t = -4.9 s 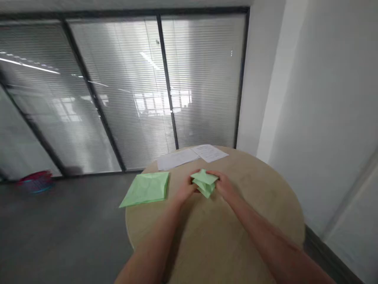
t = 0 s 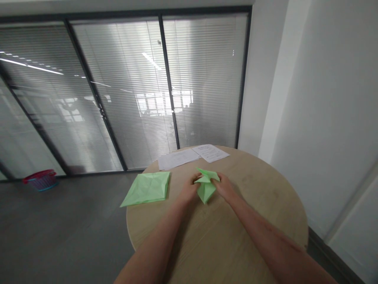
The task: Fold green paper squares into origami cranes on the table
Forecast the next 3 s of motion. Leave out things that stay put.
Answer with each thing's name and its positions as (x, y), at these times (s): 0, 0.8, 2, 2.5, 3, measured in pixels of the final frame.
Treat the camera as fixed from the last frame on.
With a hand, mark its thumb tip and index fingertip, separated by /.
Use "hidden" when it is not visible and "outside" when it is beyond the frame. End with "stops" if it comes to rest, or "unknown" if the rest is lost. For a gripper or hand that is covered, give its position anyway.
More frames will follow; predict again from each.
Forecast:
left hand: (203, 185)/(203, 174) (197, 181)/(202, 175) (197, 176)/(198, 180) (199, 173)/(208, 179) (199, 174)/(209, 176)

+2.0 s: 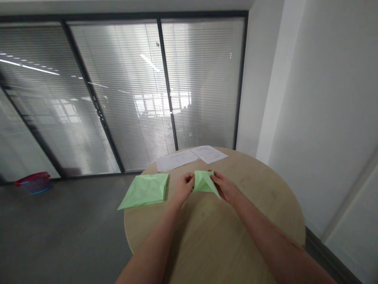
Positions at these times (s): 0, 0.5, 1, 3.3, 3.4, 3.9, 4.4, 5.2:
green origami paper square: (204, 181) (204, 185) (208, 185) (205, 184) (205, 185) (202, 190) (203, 194) (204, 183)
left hand: (196, 178)/(196, 182) (198, 175)/(207, 181) (197, 175)/(208, 177) (199, 181)/(201, 187) (198, 180)/(200, 188) (191, 175)/(192, 180) (201, 181)/(201, 186) (194, 175)/(200, 178)

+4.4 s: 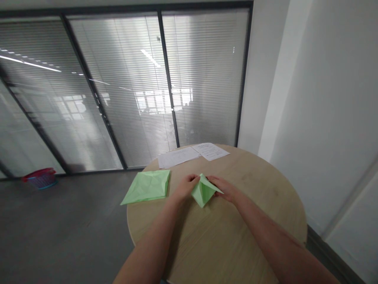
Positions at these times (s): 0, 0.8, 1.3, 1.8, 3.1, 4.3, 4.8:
green origami paper square: (204, 190) (205, 179) (209, 181) (209, 176) (205, 172) (206, 180) (206, 196)
left hand: (202, 178)/(202, 182) (195, 172)/(201, 174) (201, 176)/(202, 178) (191, 169)/(198, 169) (195, 173)/(198, 174) unknown

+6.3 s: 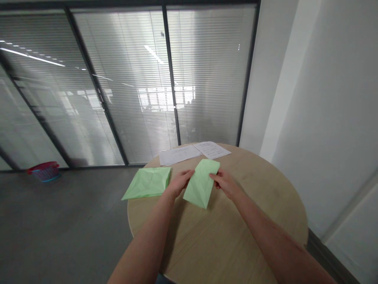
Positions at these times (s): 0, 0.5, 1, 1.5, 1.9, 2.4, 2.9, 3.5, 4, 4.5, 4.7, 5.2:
green origami paper square: (202, 183) (203, 185) (205, 182) (203, 188) (208, 178) (204, 185) (204, 185) (200, 178) (201, 180) (207, 168) (209, 164) (201, 172)
left hand: (196, 171)/(198, 172) (200, 175)/(199, 167) (197, 176)/(197, 176) (199, 177)/(195, 180) (200, 175)/(199, 166) (207, 183)/(204, 168) (207, 183)/(201, 169) (193, 171)/(192, 173) (186, 169)/(189, 167) (177, 160)/(182, 159) unknown
right hand: (209, 175)/(210, 175) (207, 179)/(204, 176) (212, 177)/(210, 168) (211, 170)/(204, 175) (213, 169)/(211, 168) (207, 176)/(208, 166) (206, 179)/(206, 170) (209, 171)/(216, 161) (215, 172)/(211, 169) (221, 165)/(220, 162) (223, 165)/(223, 161) (223, 165)/(229, 155)

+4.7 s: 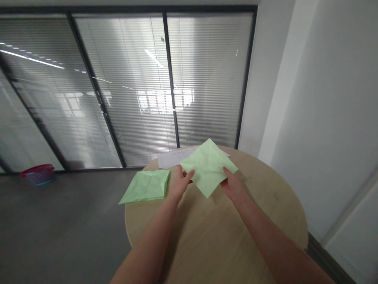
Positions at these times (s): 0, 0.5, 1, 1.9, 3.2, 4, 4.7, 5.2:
green origami paper square: (209, 167) (201, 175) (204, 175) (206, 179) (205, 182) (203, 171) (206, 189) (204, 187)
right hand: (222, 168)/(223, 164) (222, 168)/(229, 157) (219, 172)/(223, 158) (220, 170)/(219, 164) (218, 173)/(217, 171) (219, 171)/(220, 160) (220, 176)/(218, 176) (218, 173)/(214, 171)

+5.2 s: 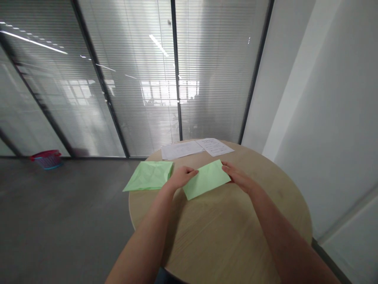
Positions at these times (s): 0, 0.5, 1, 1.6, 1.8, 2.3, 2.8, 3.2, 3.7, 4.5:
green origami paper square: (206, 179) (203, 181) (203, 179) (199, 183) (199, 183) (200, 179) (207, 164) (201, 167) (203, 175) (202, 174)
left hand: (199, 172)/(192, 181) (199, 173)/(195, 182) (198, 170)/(198, 178) (199, 171)/(199, 177) (197, 168)/(198, 173) (199, 167)/(194, 177) (196, 159)/(201, 166) (200, 167)/(200, 168) (202, 172)/(202, 174) (198, 165)/(200, 170)
right hand: (222, 166)/(217, 164) (216, 173)/(213, 167) (218, 170)/(215, 165) (222, 172)/(216, 172) (222, 172)/(217, 172) (213, 169)/(211, 165) (215, 170)/(208, 167) (219, 164)/(219, 155) (211, 175)/(211, 166) (211, 172)/(208, 167)

